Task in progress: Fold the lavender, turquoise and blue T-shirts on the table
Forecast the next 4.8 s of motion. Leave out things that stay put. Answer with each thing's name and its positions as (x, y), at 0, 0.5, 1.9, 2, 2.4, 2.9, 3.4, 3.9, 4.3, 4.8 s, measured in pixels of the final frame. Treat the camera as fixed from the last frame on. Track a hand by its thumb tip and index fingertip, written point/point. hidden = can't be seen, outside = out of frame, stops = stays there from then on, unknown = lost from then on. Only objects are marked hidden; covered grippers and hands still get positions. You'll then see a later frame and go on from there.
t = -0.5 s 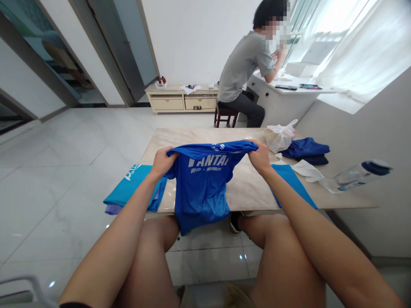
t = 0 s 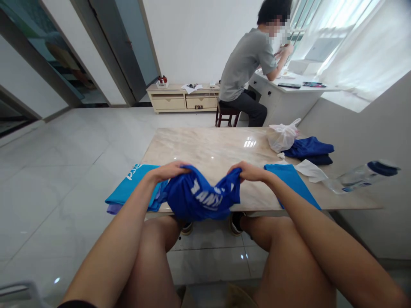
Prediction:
blue Yantai Marathon T-shirt: (203, 196) (211, 179) (212, 190) (212, 192) (213, 194) (213, 204) (213, 199) (213, 192) (215, 190) (215, 188)
left hand: (191, 172)/(192, 171) (182, 156)/(181, 159) (176, 159)/(178, 160) (177, 159)/(180, 160) (179, 159)/(175, 163) (200, 187)/(192, 177) (201, 176)/(197, 167) (200, 159)/(199, 152) (197, 172)/(196, 163) (194, 160)/(193, 154)

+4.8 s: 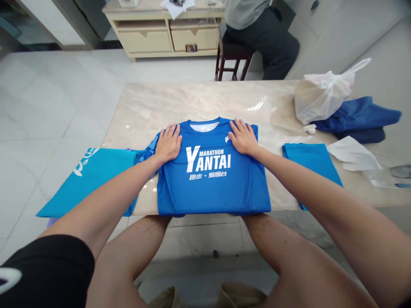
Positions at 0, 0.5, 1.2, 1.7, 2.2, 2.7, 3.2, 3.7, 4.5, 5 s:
left hand: (181, 136)/(179, 125) (183, 132)/(180, 119) (167, 201)/(149, 202) (158, 209)/(151, 203) (174, 186)/(171, 177) (170, 176)/(167, 170) (160, 163)/(158, 162) (162, 163)/(159, 164) (153, 169)/(150, 165) (156, 169)/(151, 168)
right hand: (229, 134)/(230, 121) (232, 129)/(231, 114) (263, 195)/(276, 198) (270, 200)/(279, 197) (251, 168)/(245, 161) (246, 163)/(242, 156) (242, 152)/(247, 142) (263, 143)/(261, 143) (248, 147)/(249, 134) (235, 171)/(229, 156)

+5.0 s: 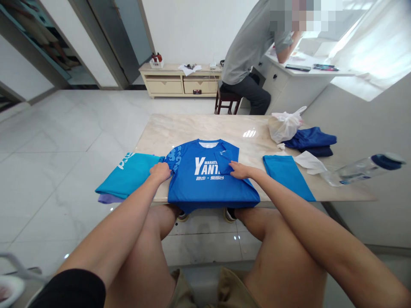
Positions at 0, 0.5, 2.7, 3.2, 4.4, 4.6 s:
blue Yantai Marathon T-shirt: (211, 176) (211, 177) (214, 183) (214, 184) (208, 171) (209, 168)
left hand: (172, 170)/(167, 171) (173, 164)/(168, 166) (187, 162)/(182, 159) (196, 165)/(192, 164) (182, 131)/(180, 131) (180, 116)/(178, 118)
right hand: (230, 174)/(226, 165) (232, 176)/(228, 167) (237, 160)/(238, 156) (231, 159)/(233, 160) (226, 131)/(226, 127) (226, 113)/(226, 113)

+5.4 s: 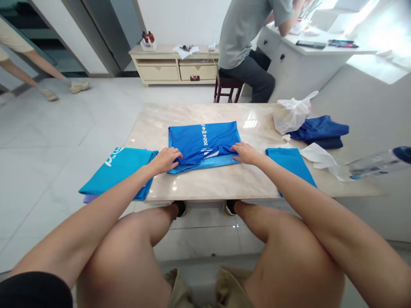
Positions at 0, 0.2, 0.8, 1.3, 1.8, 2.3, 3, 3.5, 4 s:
blue Yantai Marathon T-shirt: (204, 145) (203, 146) (205, 147) (204, 148) (206, 149) (205, 153) (200, 168) (203, 170) (197, 172)
left hand: (176, 162)/(181, 161) (178, 164)/(179, 165) (183, 178)/(182, 172) (186, 166)/(189, 166) (179, 166)/(178, 161) (176, 168)/(175, 167) (232, 183)/(225, 177) (243, 177)/(240, 173) (220, 169)/(218, 172)
right hand: (234, 157)/(230, 152) (235, 157)/(234, 158) (237, 165)/(234, 161) (229, 159)/(225, 158) (235, 161)/(237, 158) (238, 167)/(235, 166) (241, 159)/(239, 158) (242, 158)/(246, 165) (227, 148)/(230, 147)

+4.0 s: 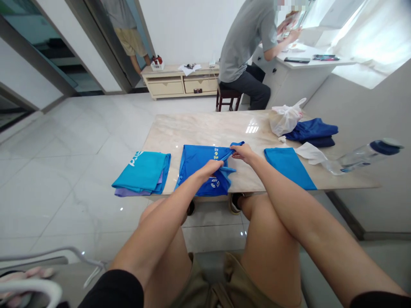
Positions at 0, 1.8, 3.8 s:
right hand: (229, 149)/(232, 148) (211, 166)/(215, 166) (221, 145)/(220, 147)

